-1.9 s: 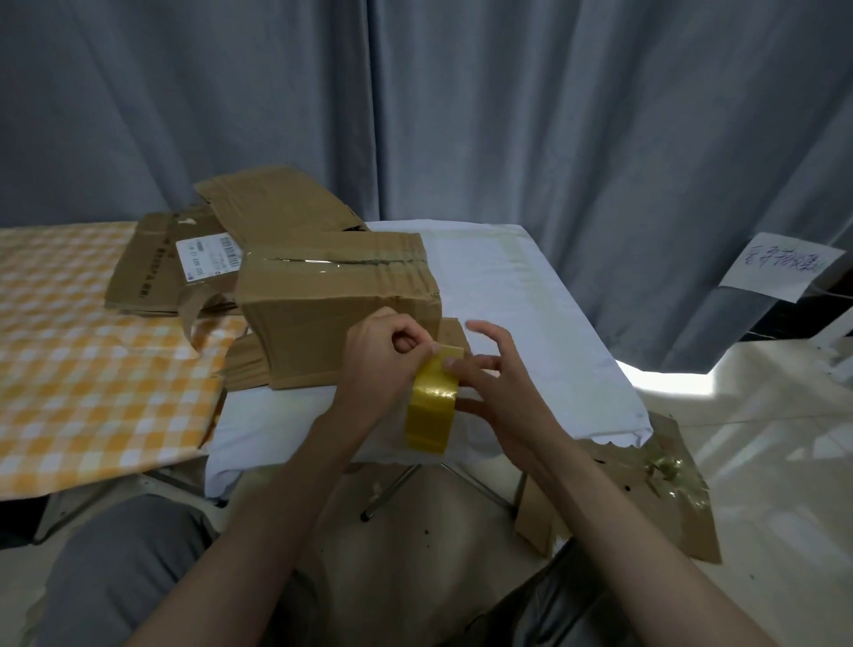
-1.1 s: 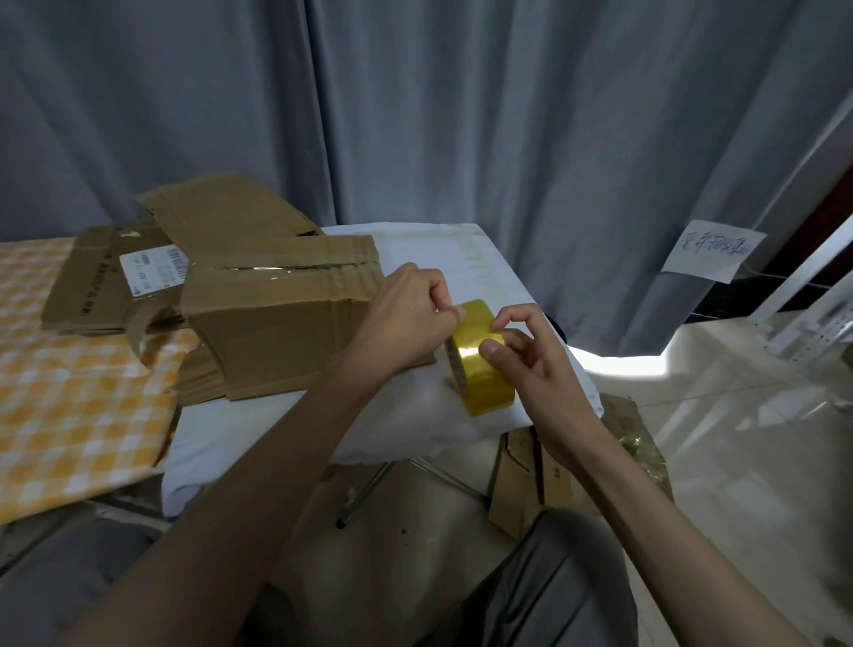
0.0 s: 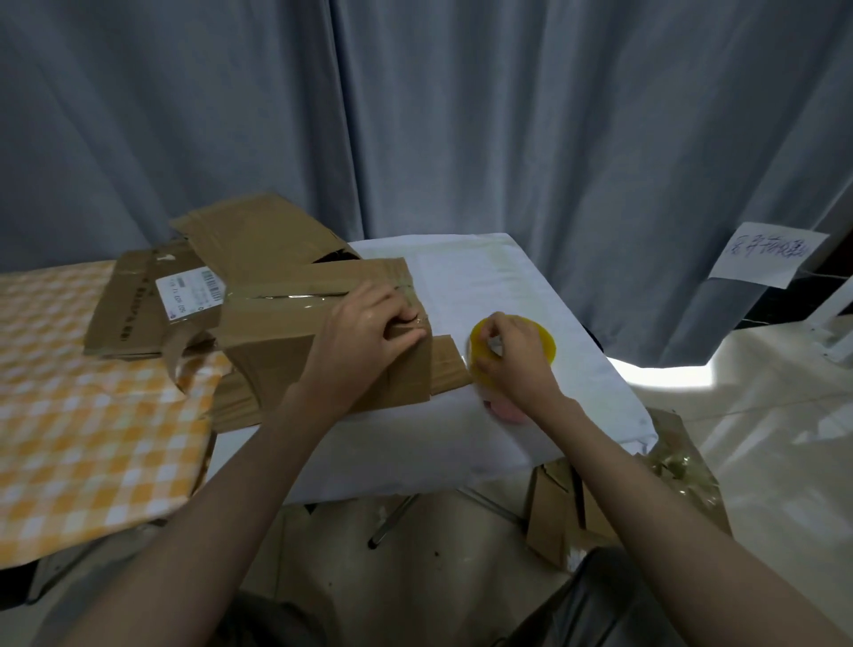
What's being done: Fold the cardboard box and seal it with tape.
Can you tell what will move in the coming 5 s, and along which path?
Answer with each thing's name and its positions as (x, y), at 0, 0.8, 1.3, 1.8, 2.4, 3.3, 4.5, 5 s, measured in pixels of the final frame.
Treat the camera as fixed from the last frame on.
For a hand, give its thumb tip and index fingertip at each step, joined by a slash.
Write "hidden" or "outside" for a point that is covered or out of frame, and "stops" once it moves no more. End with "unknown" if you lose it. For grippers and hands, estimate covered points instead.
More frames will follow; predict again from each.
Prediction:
small brown cardboard box: (320, 336) (334, 344) (339, 349) (342, 344) (323, 354) (391, 340) (385, 374) (385, 374)
yellow packing tape roll: (513, 352) (515, 352) (515, 352) (515, 352) (515, 352) (515, 352) (526, 308) (526, 338)
left hand: (419, 333)/(402, 322) (410, 293)/(424, 291) (415, 293)/(417, 296) (411, 294)/(409, 260) (377, 243)/(364, 239) (393, 259)/(386, 243) (499, 277)/(505, 247) (460, 274)/(462, 249)
right hand: (488, 356)/(487, 343) (427, 320)/(429, 310) (409, 304)/(422, 321) (409, 310)/(416, 317) (430, 266)/(425, 266) (445, 244)/(435, 242) (532, 357)/(532, 308) (529, 355)/(529, 332)

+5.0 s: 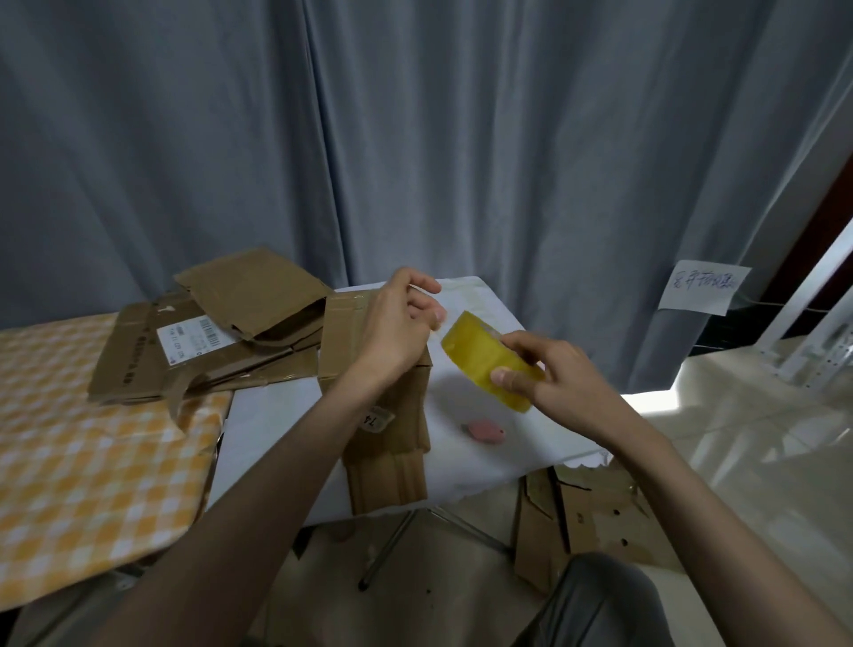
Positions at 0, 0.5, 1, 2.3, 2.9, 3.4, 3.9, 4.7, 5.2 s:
small brown cardboard box: (380, 394) (380, 394) (380, 394) (363, 346) (380, 342) (397, 357) (396, 356) (400, 352) (403, 348)
yellow packing tape roll: (489, 362) (504, 406) (506, 375) (467, 373) (449, 376) (453, 377) (438, 379) (452, 376) (451, 377)
small pink box cutter: (485, 431) (485, 431) (485, 431) (485, 431) (485, 431) (494, 417) (452, 362) (489, 429) (501, 427)
left hand: (430, 310)/(431, 290) (358, 315)/(346, 300) (322, 355)/(298, 353) (436, 378)/(422, 327) (427, 355)/(427, 328) (449, 353)/(436, 336) (449, 346)/(434, 335) (453, 353)/(437, 339) (447, 351)/(425, 329)
right hand: (487, 372)/(489, 355) (502, 362)/(502, 380) (450, 341)/(483, 351) (436, 342)/(464, 355) (480, 331)/(479, 350) (486, 410)/(500, 423) (450, 358)/(452, 350) (482, 416)/(490, 393) (441, 350)/(428, 347)

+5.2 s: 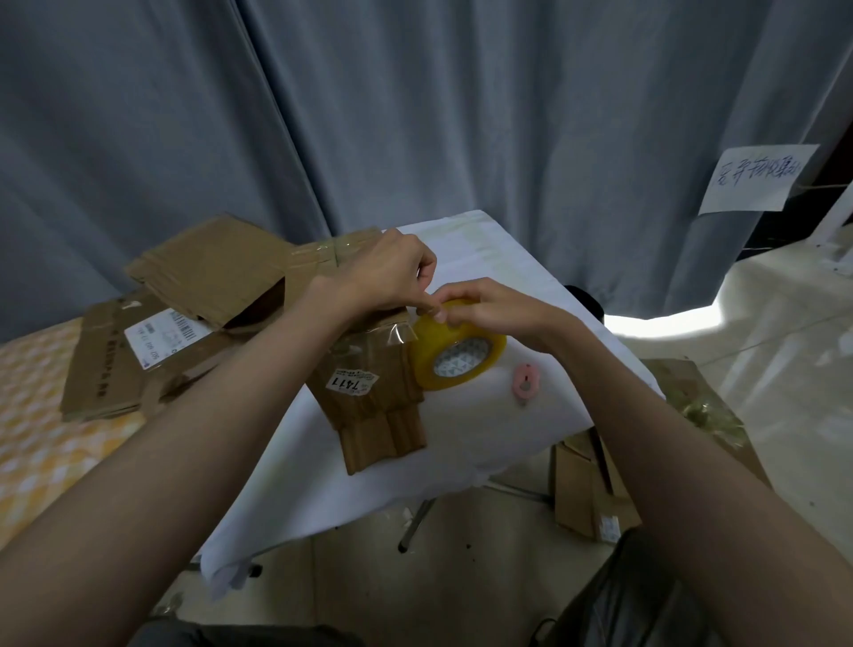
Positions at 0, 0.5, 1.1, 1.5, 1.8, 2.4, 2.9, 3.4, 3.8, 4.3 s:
small brown cardboard box: (360, 347) (354, 349) (331, 363) (331, 363) (331, 363) (324, 369) (274, 393) (247, 407) (234, 404) (226, 394)
yellow packing tape roll: (456, 345) (455, 346) (492, 364) (493, 359) (488, 340) (466, 314) (484, 339) (470, 365) stops
left hand: (447, 313)/(416, 291) (423, 317)/(418, 295) (475, 314)/(463, 308) (472, 299)/(469, 300) (437, 284)/(434, 285) (403, 263)/(396, 278) (361, 285)/(358, 292) (374, 334)/(362, 315) (339, 350)/(306, 320) (289, 361)/(288, 323)
right hand: (439, 314)/(423, 312) (431, 310)/(422, 311) (479, 318)/(481, 315) (486, 348)/(490, 306) (486, 326)/(491, 311) (458, 307)/(465, 304) (459, 365)/(457, 343) (385, 342)/(385, 330) (391, 334)/(384, 328) (399, 336)/(382, 319)

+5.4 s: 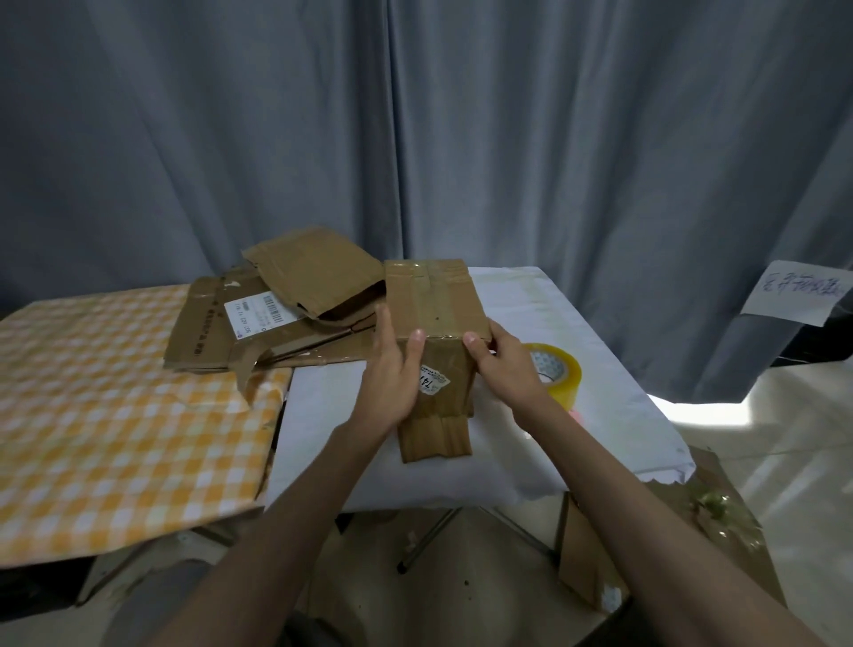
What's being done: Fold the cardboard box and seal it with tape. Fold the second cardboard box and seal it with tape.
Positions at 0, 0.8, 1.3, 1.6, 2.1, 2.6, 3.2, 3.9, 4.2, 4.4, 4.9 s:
small brown cardboard box: (435, 347) (415, 239) (452, 363) (454, 365) (461, 368) (457, 376) (459, 375) (460, 371) (453, 374) (457, 370) (509, 258)
left hand: (421, 327)/(385, 301) (305, 253)/(383, 277) (403, 323)/(408, 307) (449, 342)/(438, 300) (452, 311)/(465, 307) (359, 351)/(371, 335) (438, 367)/(395, 315) (434, 256)/(439, 286) (403, 257)/(395, 272) (404, 272)/(419, 300) (518, 216)/(481, 182)
right hand: (467, 329)/(465, 322) (498, 351)/(482, 317) (508, 335)/(494, 326) (460, 331)/(478, 301) (467, 338)/(485, 306) (557, 334)/(541, 335) (526, 310)/(534, 306) (492, 339)/(531, 287) (470, 355)/(464, 329) (483, 344)/(507, 313) (554, 223)/(553, 224)

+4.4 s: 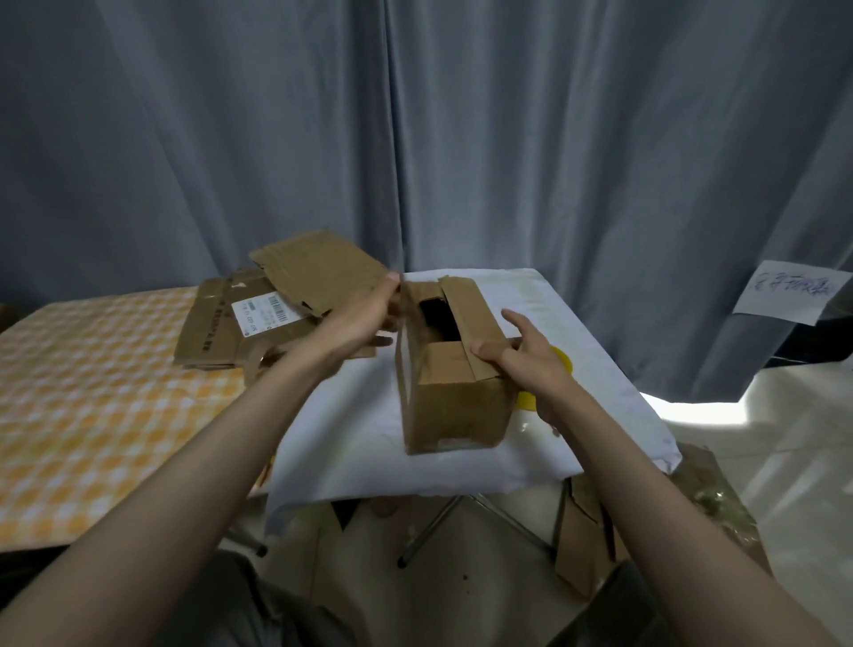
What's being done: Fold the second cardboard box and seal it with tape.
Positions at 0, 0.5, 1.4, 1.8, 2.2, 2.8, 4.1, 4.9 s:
small brown cardboard box: (450, 364) (502, 259) (502, 266) (509, 256) stops
cardboard box with white shipping label: (317, 271) (317, 271) (317, 271) (317, 270) (310, 262) (396, 283) (403, 350) (401, 369)
left hand: (398, 270)/(414, 297) (508, 218)/(473, 186) (445, 233)/(430, 231) (323, 291)/(301, 285) (316, 271)/(316, 278) (357, 224)/(355, 257) (347, 312)/(341, 294) (385, 376)/(374, 313)
right hand: (473, 338)/(498, 309) (541, 225)/(540, 225) (490, 212)/(489, 202) (386, 281)/(378, 264) (379, 241)/(376, 238) (481, 244)/(480, 240) (470, 299)/(471, 296) (457, 300)/(469, 323)

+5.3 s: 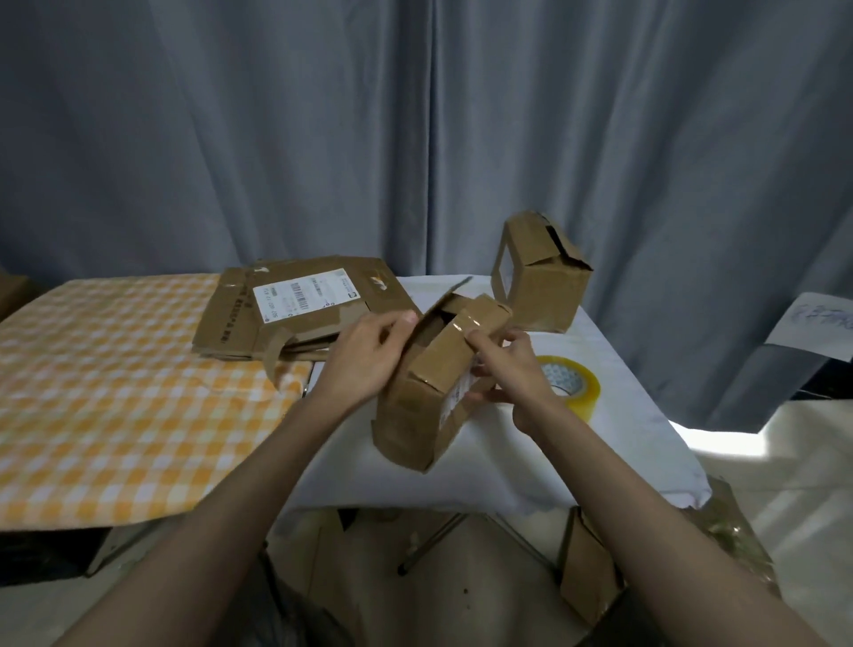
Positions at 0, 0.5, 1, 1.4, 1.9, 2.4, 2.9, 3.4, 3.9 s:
yellow packing tape roll: (561, 390) (561, 390) (561, 390) (561, 390) (553, 389) (576, 338) (575, 300) (593, 313) (608, 335)
cardboard box with white shipping label: (437, 378) (487, 381) (484, 380) (487, 383) (484, 380) stops
left hand: (413, 308)/(420, 315) (477, 333)/(469, 328) (477, 344)/(458, 323) (481, 343)/(502, 317) (498, 411)/(491, 324) (535, 347)/(499, 316) (563, 291)/(557, 248) (563, 275)/(567, 260) (565, 257)/(563, 258)
right hand: (466, 326)/(495, 331) (492, 318)/(502, 319) (490, 334)/(503, 331) (535, 320)/(509, 345) (547, 417)/(545, 395) (579, 372)/(580, 344) (576, 335)/(581, 305) (592, 323)/(586, 313) (632, 274)/(610, 303)

